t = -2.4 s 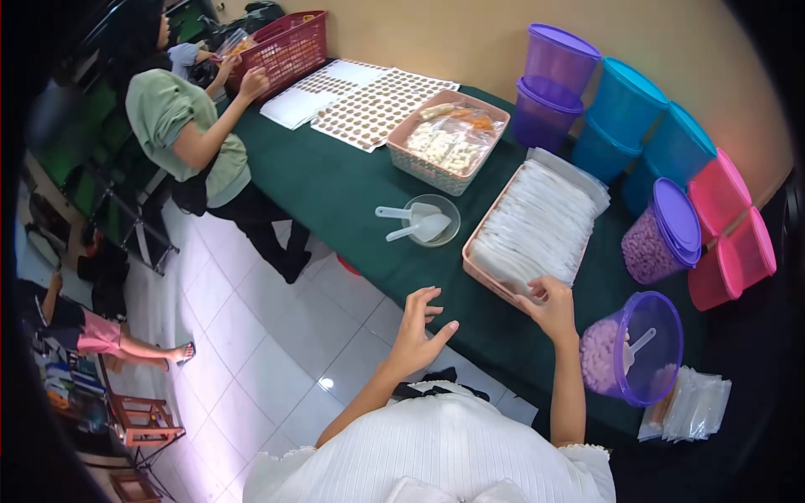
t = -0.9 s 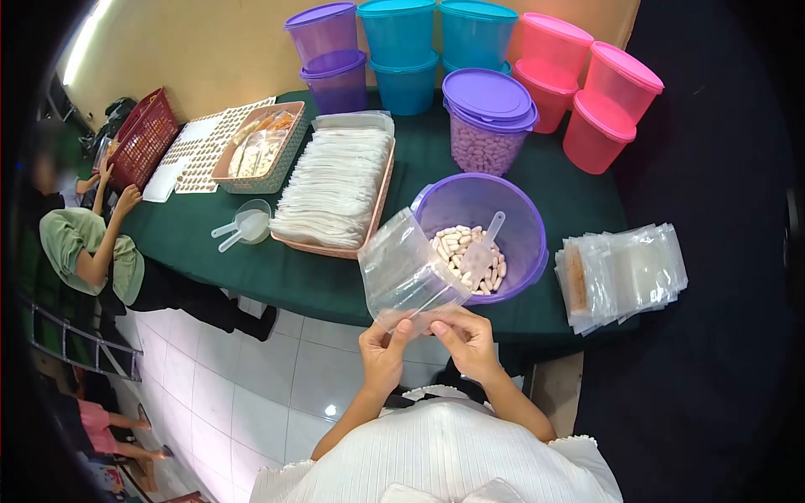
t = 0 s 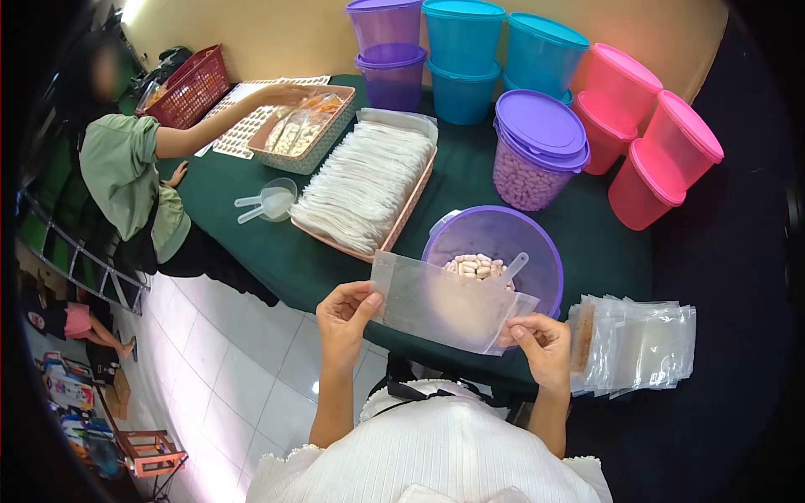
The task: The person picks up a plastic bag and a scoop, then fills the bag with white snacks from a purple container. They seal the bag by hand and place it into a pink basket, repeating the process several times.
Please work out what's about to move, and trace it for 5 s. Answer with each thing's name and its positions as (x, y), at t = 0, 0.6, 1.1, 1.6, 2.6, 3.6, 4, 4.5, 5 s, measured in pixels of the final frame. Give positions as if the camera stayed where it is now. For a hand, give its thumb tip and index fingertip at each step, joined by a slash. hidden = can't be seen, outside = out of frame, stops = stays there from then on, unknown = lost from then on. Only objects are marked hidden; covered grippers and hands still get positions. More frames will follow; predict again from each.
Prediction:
clear plastic zip bag: (447, 303) (450, 288) (443, 303) (424, 322) (427, 337) (420, 348) (411, 356) (422, 340) (424, 340)
translucent plastic scoop: (506, 277) (506, 277) (506, 277) (506, 277) (506, 277) (506, 277) (506, 277) (492, 296) (486, 279)
left hand: (376, 297)/(372, 284) (386, 270)/(377, 255) (404, 270)/(367, 234) (449, 363)/(458, 289) (428, 369)/(444, 300) (369, 392)/(425, 327) (391, 404)/(441, 334) (420, 383)/(437, 322) (419, 383)/(439, 320)
right hand: (513, 329)/(506, 323) (502, 324)/(501, 322) (487, 333)/(499, 339) (443, 341)/(459, 345) (438, 372)/(436, 351) (459, 364)/(460, 364) (432, 378)/(429, 379) (508, 296)/(502, 288) (491, 267)/(490, 245)

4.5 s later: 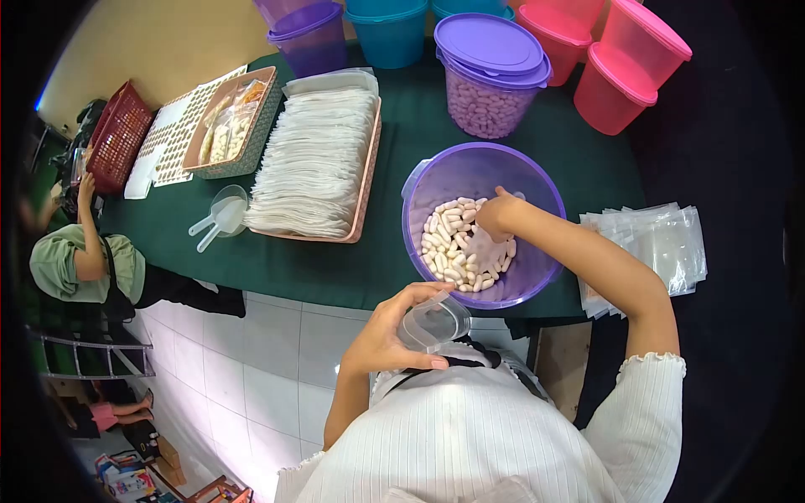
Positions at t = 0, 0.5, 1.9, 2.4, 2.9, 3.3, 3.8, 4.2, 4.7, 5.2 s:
clear plastic zip bag: (434, 324) (435, 323) (454, 280) (385, 297) (425, 303) (424, 303) (421, 288) (429, 278) stops
translucent plastic scoop: (488, 241) (477, 225) (495, 219) (494, 191) (468, 217) (473, 254) (485, 219) (498, 203) (510, 201) (480, 215)
left hand: (447, 373)/(443, 298) (447, 373)/(444, 295) (497, 307)/(451, 232) (368, 314)/(373, 234) (438, 352)/(420, 259) (436, 348)/(416, 262) (450, 323)/(411, 244) (459, 310)/(418, 236) unknown
right hand: (506, 237)/(495, 230) (478, 210)/(469, 187) (506, 224)/(515, 226) (522, 190)/(525, 173) (472, 209)/(462, 206) (490, 248)/(468, 242) (498, 201)/(481, 202) (523, 192)/(512, 186) (538, 184)/(522, 174) (513, 202)/(499, 194)

